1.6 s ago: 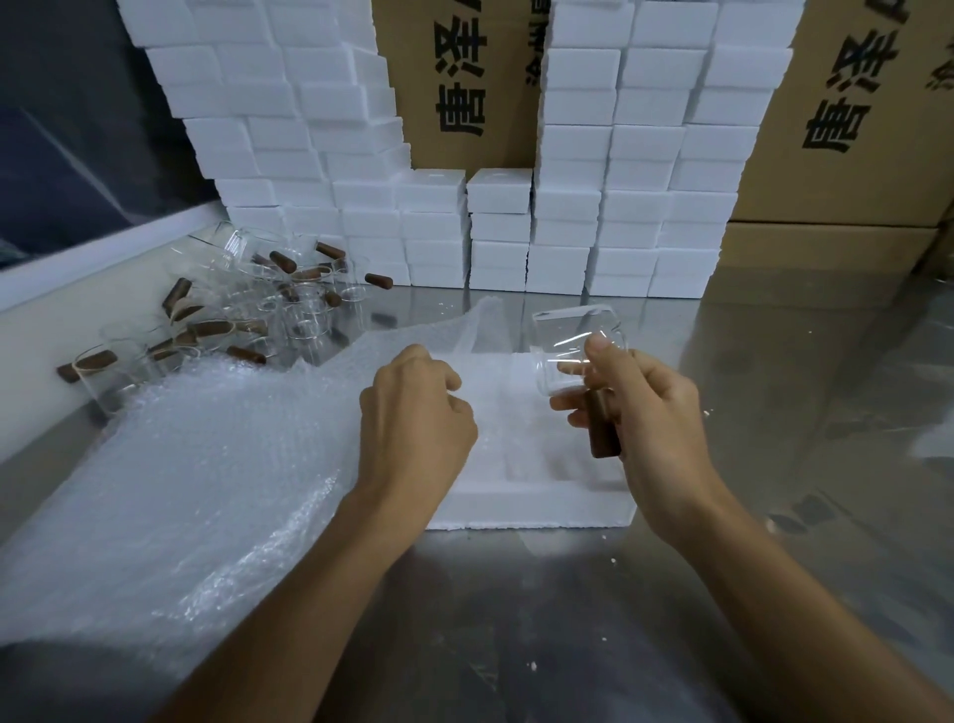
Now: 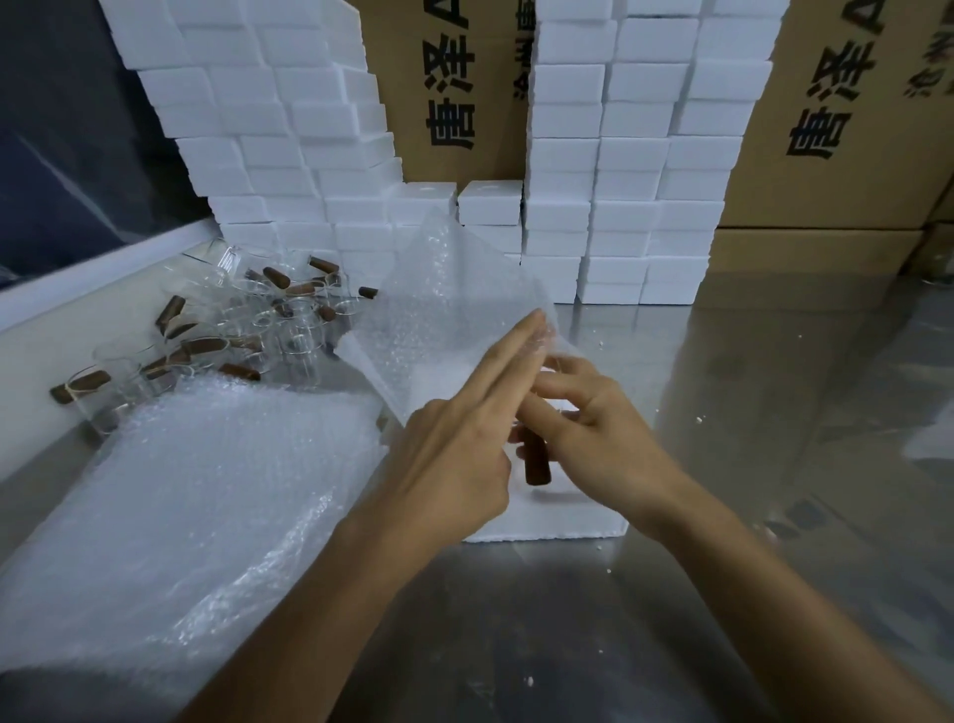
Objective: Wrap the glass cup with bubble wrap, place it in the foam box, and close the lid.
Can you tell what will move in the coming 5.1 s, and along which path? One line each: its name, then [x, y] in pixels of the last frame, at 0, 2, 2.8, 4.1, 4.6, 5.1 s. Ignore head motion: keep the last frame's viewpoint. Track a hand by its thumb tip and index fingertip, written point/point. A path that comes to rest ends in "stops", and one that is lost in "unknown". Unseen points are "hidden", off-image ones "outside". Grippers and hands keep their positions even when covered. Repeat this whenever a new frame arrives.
glass cup with wooden handle: [532, 400] [480, 406] [511, 396] [480, 407] [478, 403] [517, 412]
bubble wrap sheet: [444, 321] [532, 420] [536, 335] [492, 357] [474, 375] [511, 404]
left hand: [488, 446]/[547, 319] [499, 390]/[482, 356] [521, 365]/[505, 344] [397, 328]/[449, 345] [403, 328]/[451, 325] [471, 374]/[470, 312]
right hand: [504, 384]/[483, 401] [578, 333]/[539, 341] [551, 361]/[532, 376] [531, 374]/[526, 404] [531, 391]/[515, 378] [589, 364]/[626, 434]

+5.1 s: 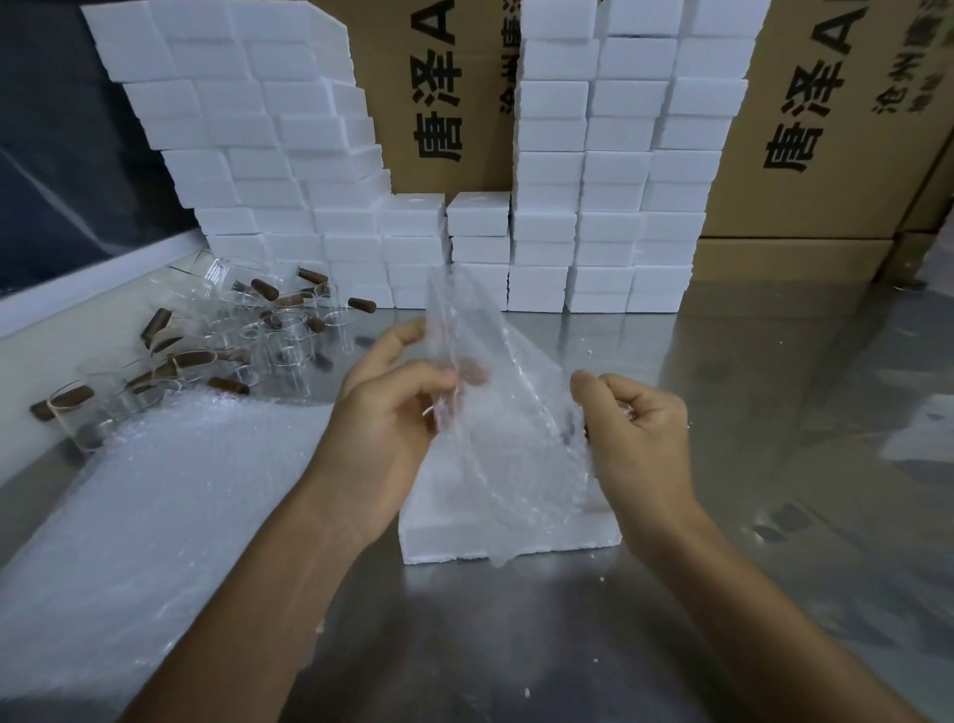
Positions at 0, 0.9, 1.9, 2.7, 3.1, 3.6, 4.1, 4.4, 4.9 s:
glass cup with wooden handle: [510, 422] [526, 418] [546, 425] [560, 411] [512, 428] [482, 428] [480, 436] [477, 440] [488, 435]
bubble wrap sheet: [504, 414] [514, 414] [547, 427] [564, 403] [516, 402] [475, 416] [474, 424] [475, 429] [493, 438]
left hand: [464, 386]/[462, 324] [496, 389]/[440, 337] [556, 433]/[552, 457] [606, 425]/[521, 346] [551, 429]/[513, 408] [536, 454]/[486, 381] [541, 458]/[489, 376] [529, 468]/[488, 388] [509, 380]/[471, 393]
right hand: [579, 374]/[617, 442] [599, 363]/[605, 429] [607, 362]/[605, 428] [647, 345]/[664, 418] [541, 382]/[521, 366] [516, 423]/[508, 476] [476, 441]/[477, 447] [463, 442]/[498, 498] [460, 483]/[487, 375]

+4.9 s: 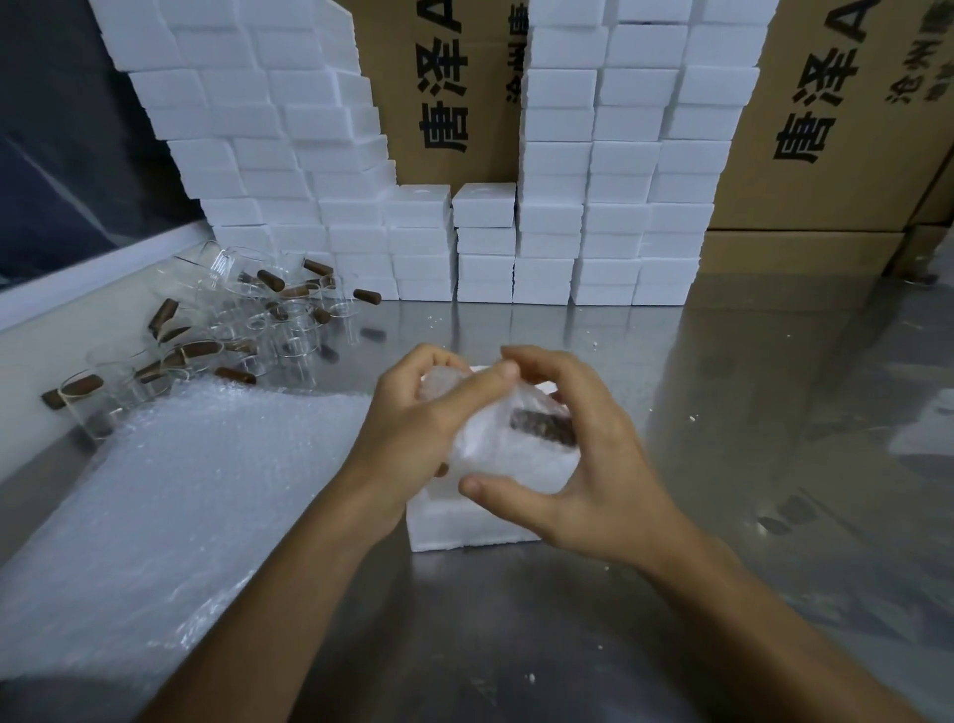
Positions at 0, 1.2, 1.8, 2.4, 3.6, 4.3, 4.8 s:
glass cup with wooden handle: [495, 425] [522, 388] [517, 374] [517, 380] [477, 446] [480, 447] [486, 447]
bubble wrap sheet: [499, 428] [522, 385] [514, 371] [517, 380] [477, 446] [480, 447] [486, 447]
left hand: [516, 369]/[478, 383] [502, 387]/[509, 377] [496, 414]/[484, 339] [517, 443]/[485, 332] [472, 474]/[475, 389] [488, 469]/[472, 399] [461, 376]/[441, 335]
right hand: [467, 471]/[494, 365] [532, 396]/[526, 357] [587, 344]/[542, 344] [591, 355]/[574, 354] [539, 441]/[521, 424] [545, 446]/[527, 429] [583, 385]/[590, 352]

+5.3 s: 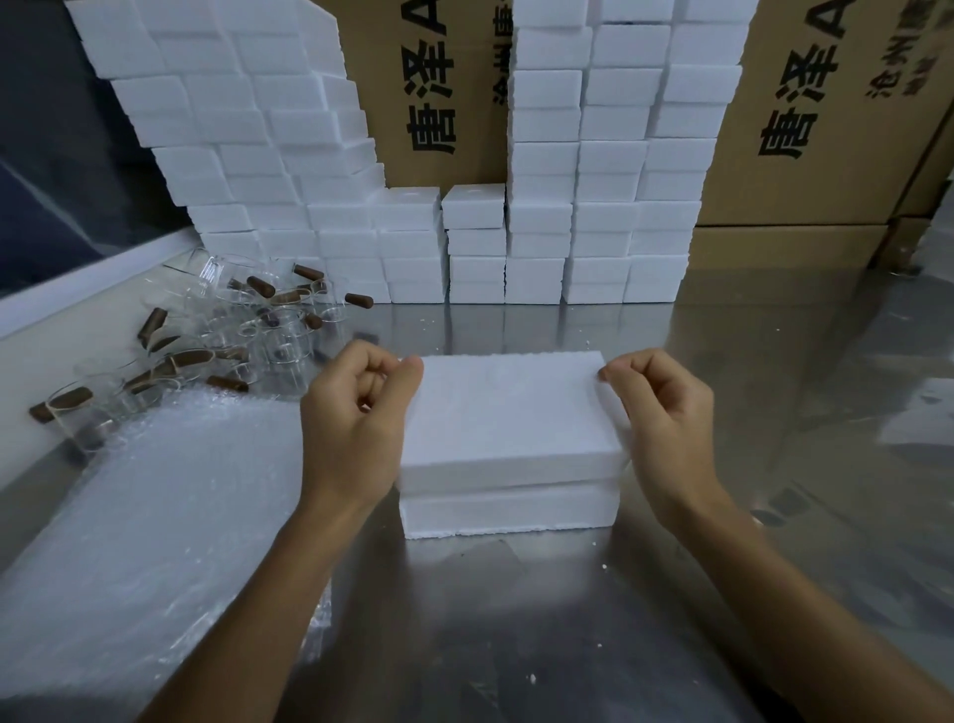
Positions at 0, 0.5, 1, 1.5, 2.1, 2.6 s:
white foam box base: [510, 507] [510, 507] [510, 510] [510, 508] [510, 477] [469, 436]
white foam box lid: [510, 417] [511, 435] [506, 438] [509, 437] [516, 413] [479, 380]
left hand: [417, 357]/[400, 392] [430, 392]/[411, 405] [433, 389]/[408, 415] [439, 389]/[413, 429] [465, 380]/[440, 396] [440, 350]/[401, 386]
right hand: [610, 367]/[599, 386] [592, 389]/[601, 414] [571, 393]/[554, 381] [571, 395]/[558, 392] [578, 381]/[589, 362] [506, 492]/[531, 365]

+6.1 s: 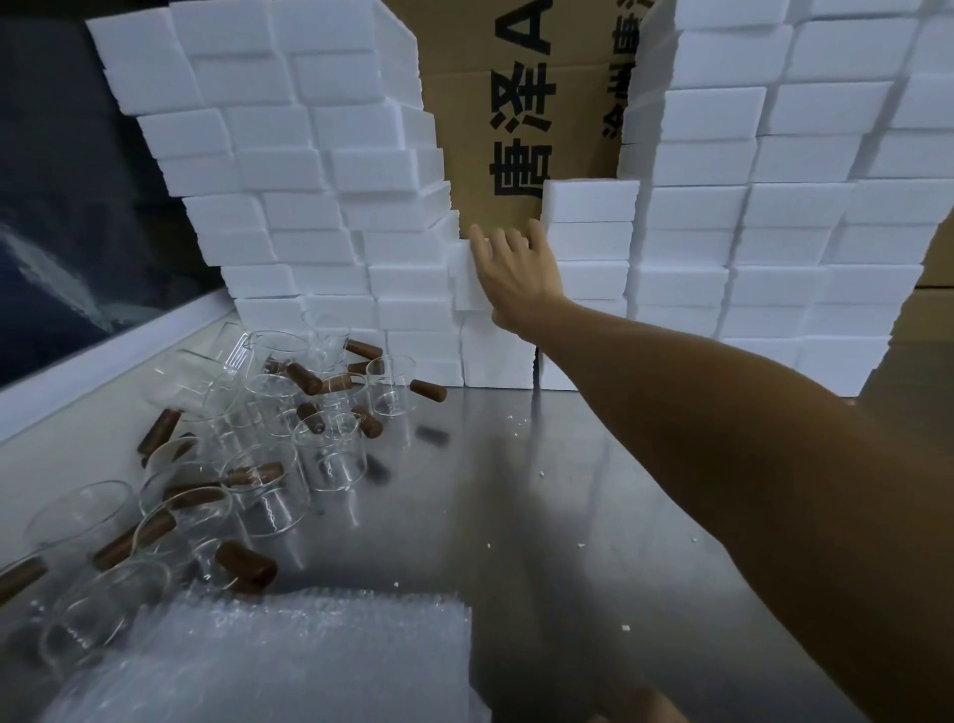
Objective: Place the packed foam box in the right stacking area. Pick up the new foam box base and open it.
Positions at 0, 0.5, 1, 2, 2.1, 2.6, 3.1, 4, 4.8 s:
white foam box lid: hidden hidden hidden [713, 631] [738, 653] [757, 652] [743, 651] [655, 596] [628, 594]

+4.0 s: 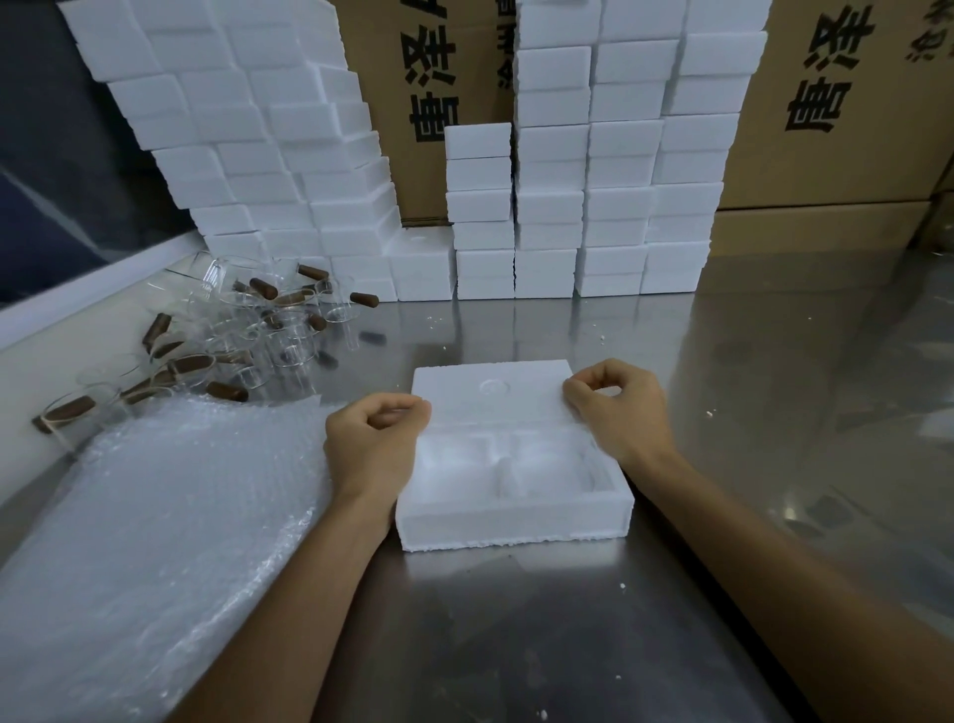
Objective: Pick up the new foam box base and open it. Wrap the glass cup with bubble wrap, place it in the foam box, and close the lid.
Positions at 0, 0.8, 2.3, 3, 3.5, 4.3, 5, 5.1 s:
glass cup with wooden handle: [334, 307] [334, 307] [358, 305] [518, 372] [527, 391] [530, 404] [551, 382] [551, 381]
left hand: [426, 407]/[424, 402] [462, 409]/[452, 399] [441, 399]/[442, 401] [424, 375]/[433, 387] [523, 453]/[490, 328] [499, 445]/[485, 336] [279, 444]/[260, 444] [279, 402]/[272, 412]
right hand: [573, 385]/[570, 392] [492, 373]/[483, 375] [392, 311]/[376, 279] [578, 380]/[553, 342] [600, 389]/[571, 354] [542, 454]/[545, 361] [552, 434]/[572, 349] [551, 433]/[575, 349]

